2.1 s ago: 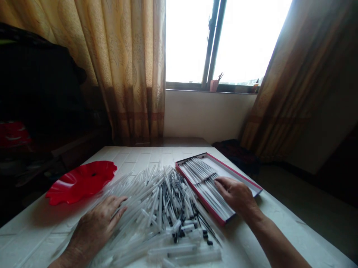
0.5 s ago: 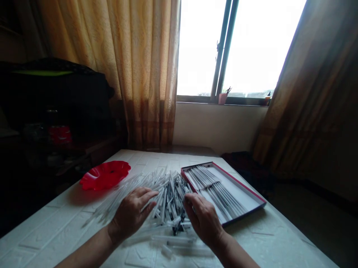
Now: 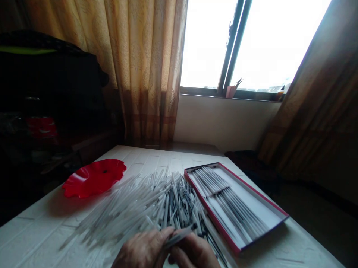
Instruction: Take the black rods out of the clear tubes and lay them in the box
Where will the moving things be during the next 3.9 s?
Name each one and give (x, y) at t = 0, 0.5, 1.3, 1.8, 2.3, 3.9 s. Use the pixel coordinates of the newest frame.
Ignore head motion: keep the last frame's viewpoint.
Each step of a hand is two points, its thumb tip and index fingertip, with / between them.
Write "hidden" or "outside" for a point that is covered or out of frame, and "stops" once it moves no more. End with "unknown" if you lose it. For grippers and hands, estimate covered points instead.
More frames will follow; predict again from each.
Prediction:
clear plastic tube: (177, 237) (172, 224) (173, 232) (172, 229) stops
thin black rod: (181, 235) (177, 223) (178, 231) (178, 229) stops
right hand: (173, 245)/(166, 244) (189, 216)/(186, 230) unknown

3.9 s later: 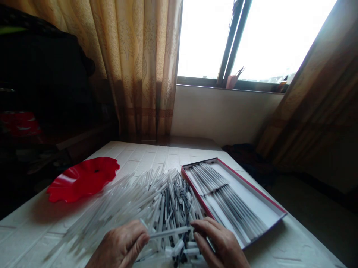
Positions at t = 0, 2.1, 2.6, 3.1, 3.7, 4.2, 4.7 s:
thin black rod: (173, 232) hidden hidden (205, 239) (202, 217) (218, 206) (230, 204)

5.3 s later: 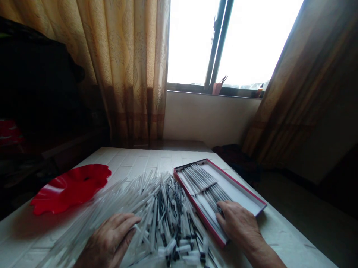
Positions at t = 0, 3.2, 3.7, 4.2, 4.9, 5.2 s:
clear plastic tube: hidden (161, 254) (161, 250) (162, 245) (162, 243) (163, 242)
thin black rod: hidden (167, 252) (167, 248) (168, 243) (168, 241) (169, 240)
right hand: (222, 211)/(219, 213) (181, 246)/(179, 248) (183, 245)/(178, 243) (186, 241)/(181, 238) (186, 240)/(181, 236) (185, 237)/(180, 237)

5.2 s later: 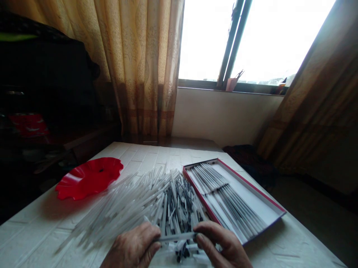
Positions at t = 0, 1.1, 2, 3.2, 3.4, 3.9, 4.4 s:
clear plastic tube: (175, 237) (174, 239) hidden (177, 266) hidden hidden hidden
thin black rod: (180, 236) (180, 238) (197, 210) hidden hidden hidden (217, 235)
left hand: (159, 244)/(162, 242) (159, 244)/(160, 251) (140, 220)/(149, 212) (159, 254)/(167, 254) unknown
right hand: (197, 234)/(191, 234) (195, 236)/(190, 234) (204, 216)/(203, 215) unknown

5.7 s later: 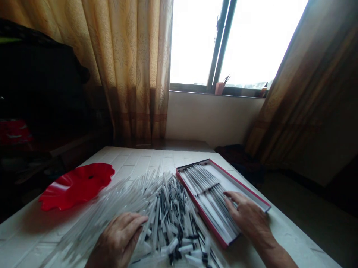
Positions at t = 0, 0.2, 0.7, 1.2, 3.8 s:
right hand: (227, 198)/(223, 194) (232, 201)/(232, 195) (229, 204)/(228, 198) (226, 203)/(222, 200) (211, 209)/(206, 207)

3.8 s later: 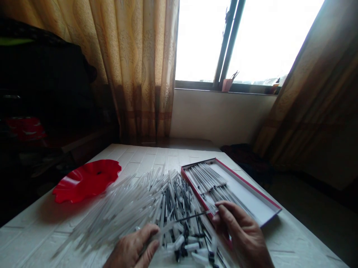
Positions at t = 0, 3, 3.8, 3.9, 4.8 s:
thin black rod: (193, 216) hidden (189, 220) (197, 222) (228, 210)
right hand: (219, 209)/(214, 207) (211, 244)/(205, 246) (198, 228)/(191, 222) (202, 224)/(196, 223) (226, 208)/(226, 210)

